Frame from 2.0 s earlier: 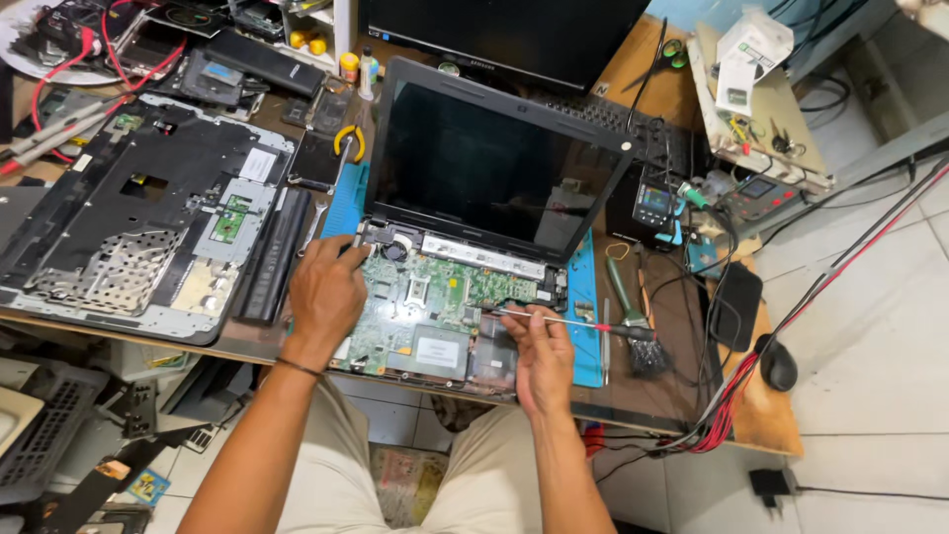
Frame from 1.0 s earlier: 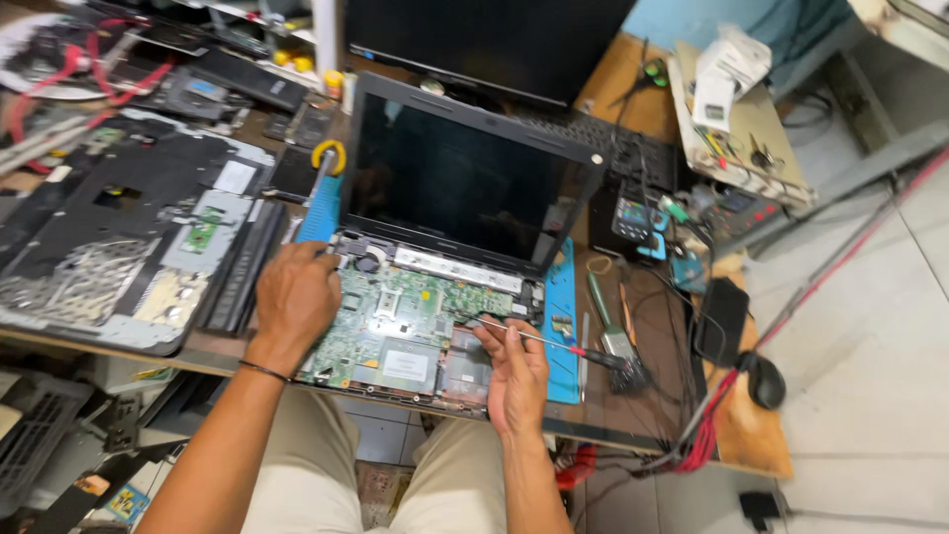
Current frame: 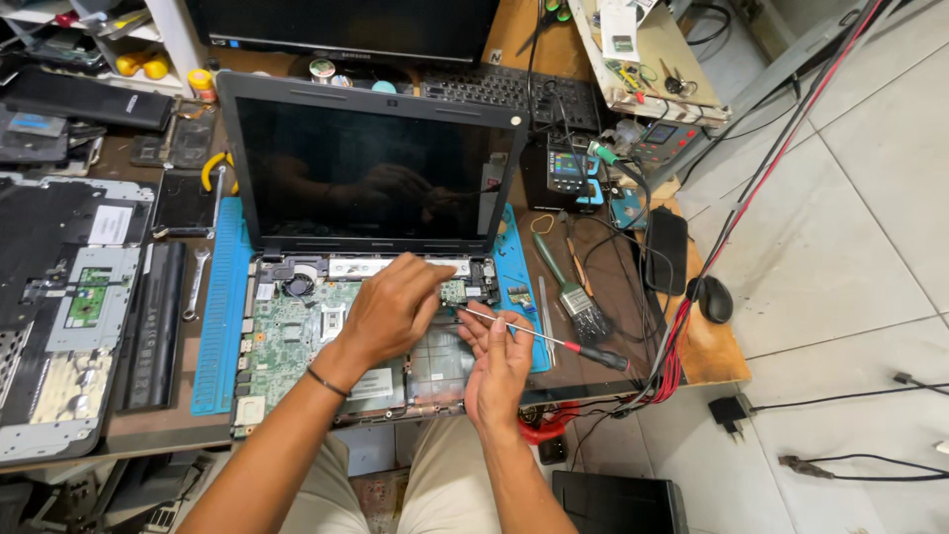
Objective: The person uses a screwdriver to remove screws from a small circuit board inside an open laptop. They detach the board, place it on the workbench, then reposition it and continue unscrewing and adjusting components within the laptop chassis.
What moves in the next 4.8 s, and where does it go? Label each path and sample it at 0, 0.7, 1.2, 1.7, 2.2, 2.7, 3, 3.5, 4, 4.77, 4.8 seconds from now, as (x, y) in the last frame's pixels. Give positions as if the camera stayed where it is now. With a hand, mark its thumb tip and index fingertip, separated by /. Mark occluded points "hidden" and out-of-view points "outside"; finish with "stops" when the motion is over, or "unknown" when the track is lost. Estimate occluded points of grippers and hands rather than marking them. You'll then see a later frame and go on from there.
red and black screwdriver: (552, 340) (461, 281) (448, 282) (464, 264) (588, 319) (568, 345) (563, 345) (560, 348) (562, 371) stops
left hand: (436, 286)/(455, 275) (433, 305)/(436, 294) (427, 302)/(430, 291) (422, 301)/(433, 283) (436, 302)/(451, 288) (451, 308)/(459, 289) (458, 313)/(464, 297) (459, 313)/(465, 310) (457, 307)/(455, 314) (437, 288)/(436, 293) (436, 286)/(435, 294)
right hand: (502, 320)/(502, 316) (501, 304)/(489, 278) (487, 309)/(475, 284) (500, 301)/(477, 277) (557, 300)/(546, 285) (539, 317)/(512, 315) (531, 315)/(505, 315) (519, 317)/(494, 318) (512, 333)/(490, 332) (513, 348)/(510, 341) (511, 347)/(508, 341)

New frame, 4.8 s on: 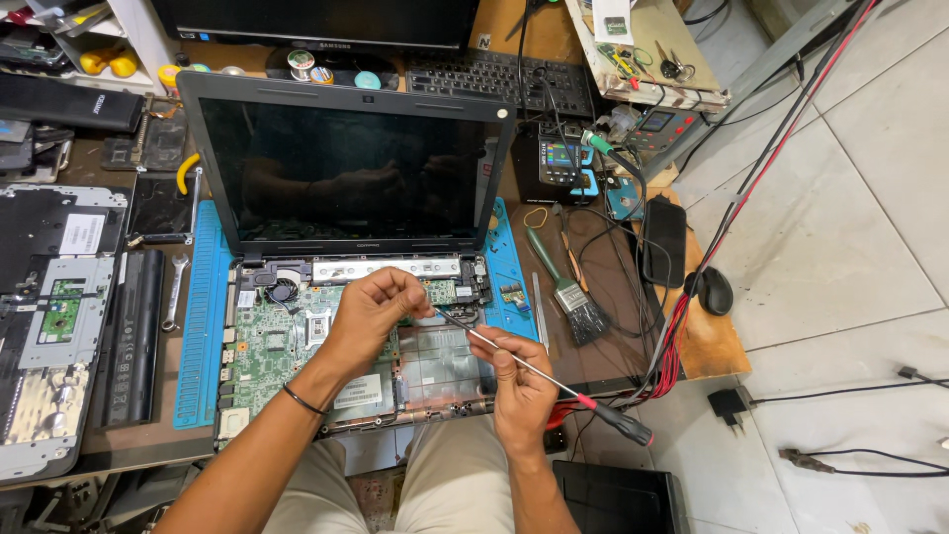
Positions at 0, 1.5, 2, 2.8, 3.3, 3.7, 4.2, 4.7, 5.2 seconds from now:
red and black screwdriver: (555, 381) (563, 388) (566, 387) (562, 382) (611, 353) (572, 266) (574, 257) (550, 242) (598, 277)
left hand: (423, 290)/(423, 298) (424, 287)/(430, 291) (442, 291)/(465, 280) (443, 297)/(467, 281) (439, 292)/(464, 289) stops
right hand: (502, 352)/(499, 345) (507, 361)/(516, 359) (513, 358)/(521, 355) (513, 357)/(520, 354) (550, 317)/(560, 316) (512, 271)/(522, 268) (514, 268)/(524, 265) (505, 267)/(511, 259) (538, 268)/(547, 271)

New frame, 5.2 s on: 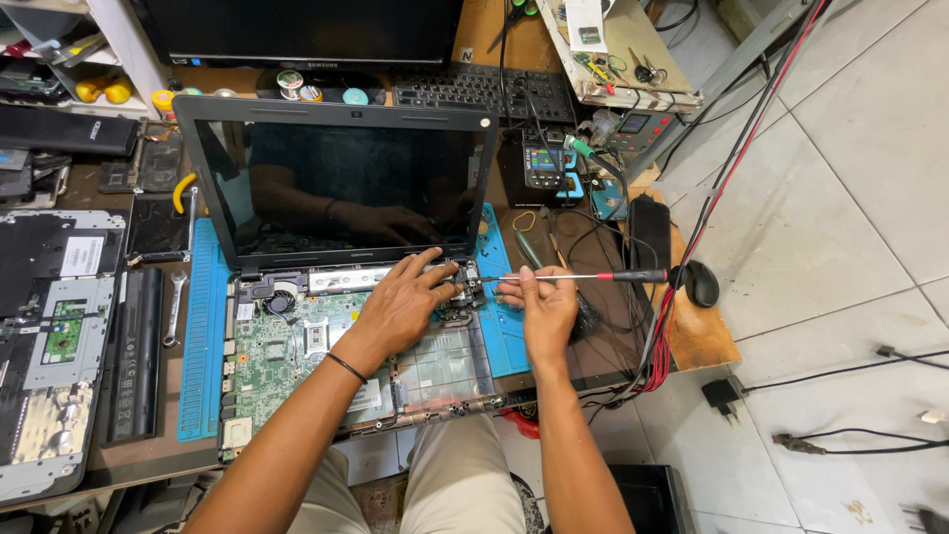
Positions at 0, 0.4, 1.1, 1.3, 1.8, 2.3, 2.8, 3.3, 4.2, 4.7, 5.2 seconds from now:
red and black screwdriver: (584, 276) (574, 307) (569, 320) (569, 319) (570, 322) (570, 320) (570, 324) (563, 280) (544, 223) (576, 303) (575, 303)
left hand: (431, 295)/(451, 297) (428, 296)/(452, 296) (426, 297)/(451, 296) (427, 297)/(452, 296) (427, 297)/(451, 296) (427, 296)/(450, 296) (426, 297)/(452, 294) (427, 296)/(452, 294) (429, 297)/(452, 294) (437, 293)/(452, 291) (458, 298)/(460, 296)
right hand: (527, 269)/(535, 272) (517, 281)/(526, 289) (514, 289)/(523, 296) (513, 289)/(522, 296) (515, 292)/(523, 299) (513, 290)/(522, 297) (514, 293)/(523, 300) (501, 278)/(511, 277) (490, 244)/(497, 260) (531, 285)/(523, 290) (532, 287)/(524, 292)

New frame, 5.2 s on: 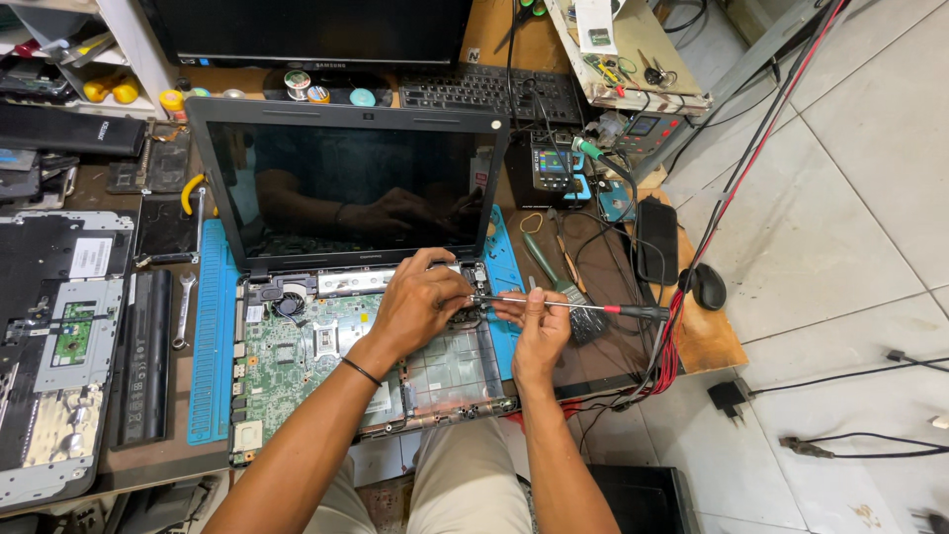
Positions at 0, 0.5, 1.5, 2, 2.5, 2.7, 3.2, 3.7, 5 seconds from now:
red and black screwdriver: (584, 306) (586, 311) (583, 279) (574, 272) (564, 265) (548, 255) (501, 227) (514, 224) (534, 235)
left hand: (468, 301)/(470, 299) (464, 300)/(466, 298) (459, 307)/(470, 300) (452, 309)/(468, 301) stops
right hand: (541, 289)/(533, 295) (539, 295)/(532, 298) (524, 272)/(527, 275) (513, 272)/(517, 276) (508, 271)/(513, 273) (492, 269)/(499, 268) (470, 246)/(500, 268) (485, 268)/(481, 269) (480, 268)/(498, 270)

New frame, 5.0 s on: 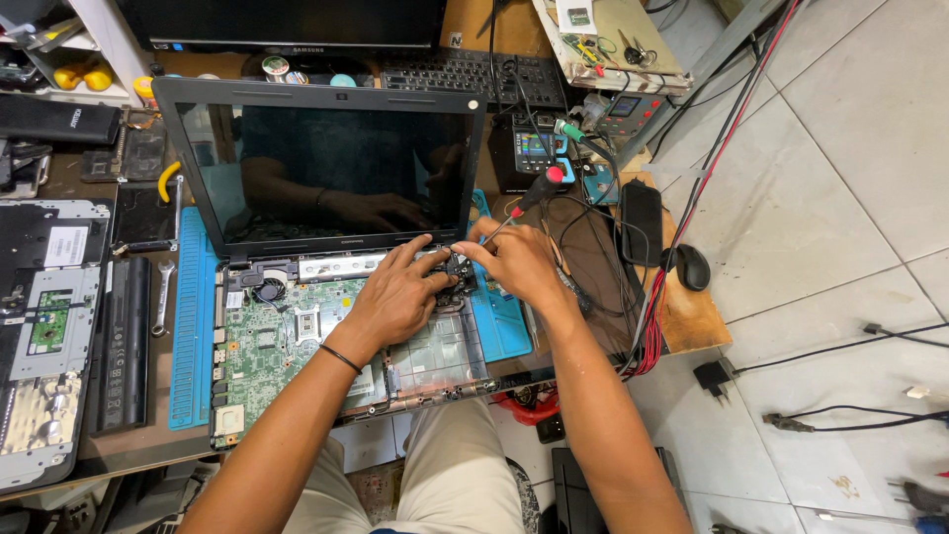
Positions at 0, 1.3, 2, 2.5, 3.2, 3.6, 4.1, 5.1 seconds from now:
red and black screwdriver: (513, 217) (504, 219) (519, 220) (524, 223) (504, 215) (510, 218) (509, 226) (608, 278)
left hand: (430, 295)/(449, 286) (429, 294)/(448, 285) (429, 294)/(450, 277) (427, 278)/(443, 256) (427, 267)/(443, 260) (426, 266)/(443, 259) (426, 265)/(441, 260) (418, 282)/(444, 279)
right hand: (459, 251)/(478, 252) (472, 246)/(470, 251) (471, 245)/(477, 259) (476, 245)/(482, 260) (469, 248)/(475, 244) (476, 245)/(479, 248) (480, 254)/(477, 260) (545, 291)/(533, 306)

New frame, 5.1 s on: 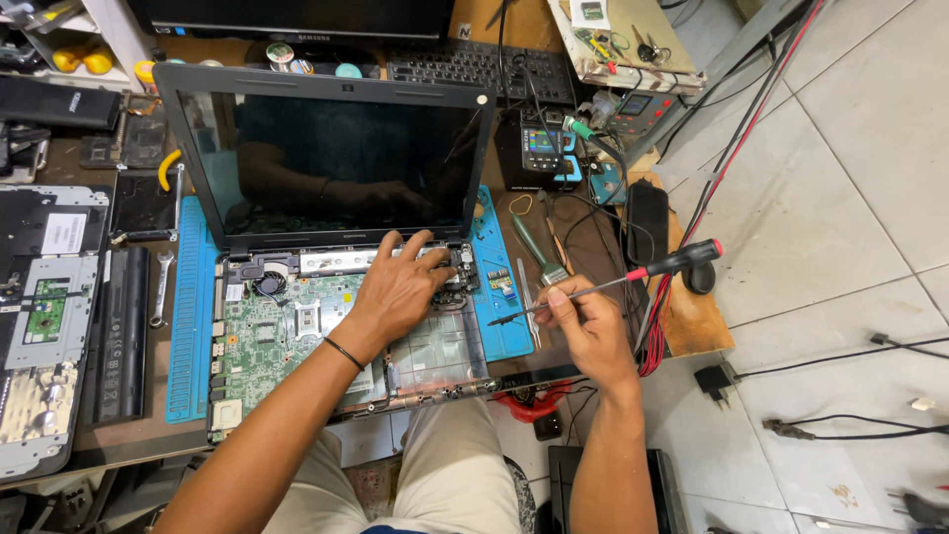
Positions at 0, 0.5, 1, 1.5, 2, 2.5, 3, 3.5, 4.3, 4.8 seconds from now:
red and black screwdriver: (617, 280) (608, 341) (518, 400) (520, 388) (514, 381) (432, 297) (395, 271) (390, 281) (399, 274) (396, 273)
left hand: (422, 278)/(447, 275) (412, 271)/(426, 264) (333, 252)/(351, 231) (234, 281)/(233, 260) (205, 293)/(218, 254) (228, 301)/(225, 267) (249, 302)/(251, 288) (244, 301)/(242, 301) (250, 300)/(222, 322) (257, 304)/(237, 326)
right hand: (552, 291)/(539, 306) (548, 320)/(529, 316) (470, 365)/(457, 347) (473, 356)/(460, 337) (467, 352)/(456, 333) (363, 292)/(344, 291) (333, 274)/(318, 280) (325, 284)/(310, 287) (337, 276)/(326, 283) (335, 279)/(328, 284)

